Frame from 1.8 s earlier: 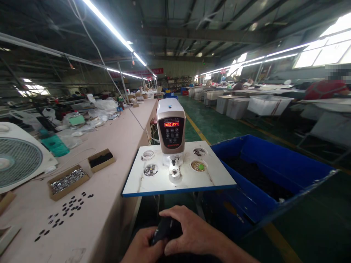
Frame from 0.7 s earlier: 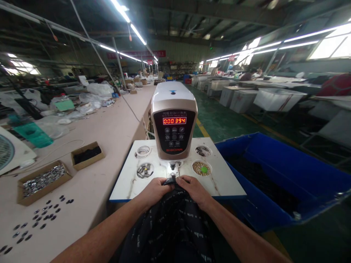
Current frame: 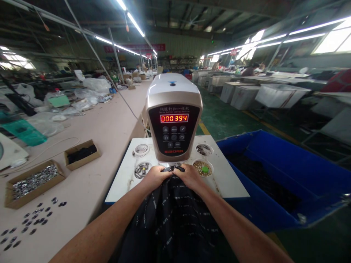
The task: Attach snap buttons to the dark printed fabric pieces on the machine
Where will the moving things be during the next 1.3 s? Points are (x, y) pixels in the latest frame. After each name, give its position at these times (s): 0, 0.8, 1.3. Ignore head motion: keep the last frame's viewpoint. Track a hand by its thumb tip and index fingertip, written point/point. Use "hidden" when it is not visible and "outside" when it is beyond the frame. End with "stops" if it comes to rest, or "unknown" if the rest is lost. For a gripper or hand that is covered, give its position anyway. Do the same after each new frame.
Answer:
dark printed fabric piece: (173, 216) (176, 213) (177, 209)
right hand: (174, 169)/(177, 175) (176, 169)/(178, 169) (179, 169)/(179, 167)

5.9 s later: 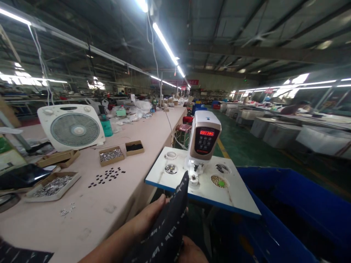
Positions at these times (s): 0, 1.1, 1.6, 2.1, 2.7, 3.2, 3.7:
dark printed fabric piece: (167, 228) (146, 247) (144, 261) outside outside outside outside
left hand: (165, 195)/(183, 206) (142, 197)/(135, 203) (133, 204)/(141, 200) (141, 233)/(141, 238) (139, 236)/(144, 239) outside/(134, 257) (119, 251)/(127, 250)

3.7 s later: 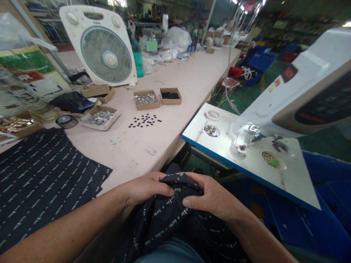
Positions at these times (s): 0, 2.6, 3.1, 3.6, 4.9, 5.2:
dark printed fabric piece: (174, 216) hidden hidden (188, 239) (200, 260) outside
small black snap button: hidden (128, 122) hidden hidden (196, 232) (197, 241)
right hand: (184, 201)/(174, 178) (131, 125)/(131, 128) (175, 167)/(175, 170) (191, 221)/(185, 224) (197, 238)/(196, 231) (199, 246)/(198, 244)

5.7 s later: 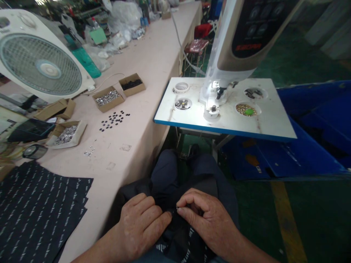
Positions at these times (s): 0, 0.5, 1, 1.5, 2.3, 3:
dark printed fabric piece: (181, 232) (179, 235) (177, 231) (177, 216) (177, 207) (176, 210)
left hand: (164, 221)/(171, 217) (164, 220)/(170, 218) (165, 214)/(171, 215) (166, 210)/(174, 211) (177, 216)/(172, 208) (172, 215)/(164, 214)
right hand: (178, 210)/(177, 211) (176, 211)/(173, 213) (180, 215)/(174, 213) (181, 229)/(174, 212) (181, 209)/(185, 214) (179, 209)/(180, 211)

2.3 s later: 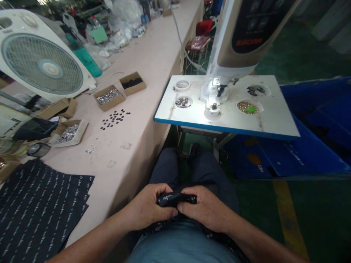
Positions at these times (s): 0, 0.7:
left hand: (176, 213)/(171, 206) (172, 212)/(163, 211)

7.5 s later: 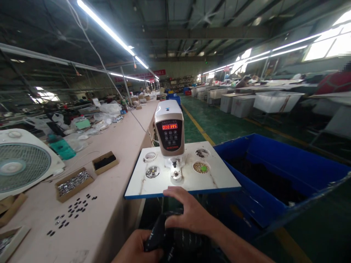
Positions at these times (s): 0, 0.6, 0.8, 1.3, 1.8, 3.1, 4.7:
dark printed fabric piece: (173, 241) (175, 227) (176, 220) (176, 199) (177, 199) (179, 202) hidden
left hand: (169, 251)/(158, 257) (175, 209)/(174, 211) (177, 201)/(174, 203) (176, 177)/(174, 178) (175, 171)/(176, 172) (172, 172)/(169, 174) unknown
right hand: (168, 215)/(166, 192) (177, 207)/(177, 208) (176, 196)/(179, 202) (177, 172)/(180, 178) (177, 168)/(176, 170) (180, 167)/(182, 167) unknown

